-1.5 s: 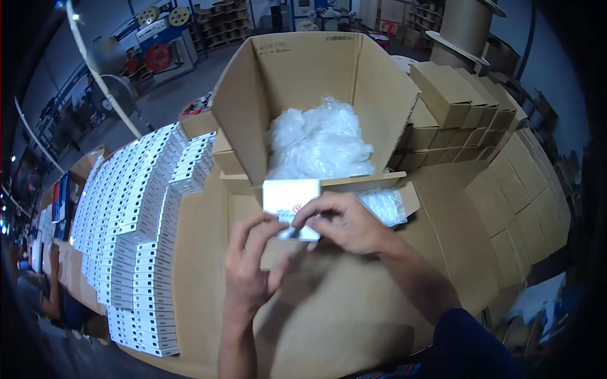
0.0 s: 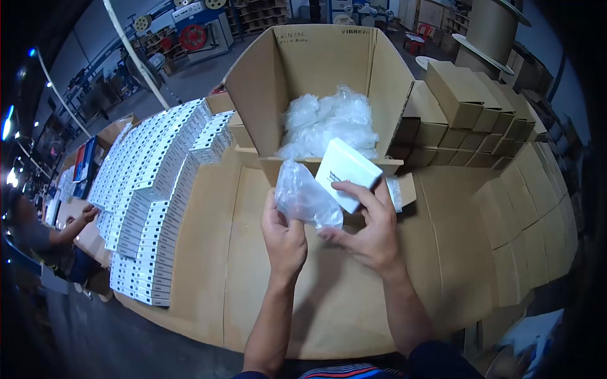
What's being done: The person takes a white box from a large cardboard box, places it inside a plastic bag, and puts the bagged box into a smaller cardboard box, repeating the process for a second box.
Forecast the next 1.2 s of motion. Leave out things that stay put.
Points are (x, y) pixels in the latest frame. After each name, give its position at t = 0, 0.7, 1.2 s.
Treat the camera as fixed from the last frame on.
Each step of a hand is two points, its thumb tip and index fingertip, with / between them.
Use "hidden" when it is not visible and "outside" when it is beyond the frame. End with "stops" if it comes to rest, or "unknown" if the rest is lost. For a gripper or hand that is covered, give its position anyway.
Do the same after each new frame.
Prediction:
small white box: (347, 173) (339, 263) (339, 262)
clear plastic bag: (305, 197) (320, 282) (322, 287)
left hand: (300, 199)/(298, 191) (312, 285)/(295, 275) (313, 278)/(307, 284)
right hand: (321, 220)/(337, 192) (326, 291)/(332, 275) (335, 282)/(337, 276)

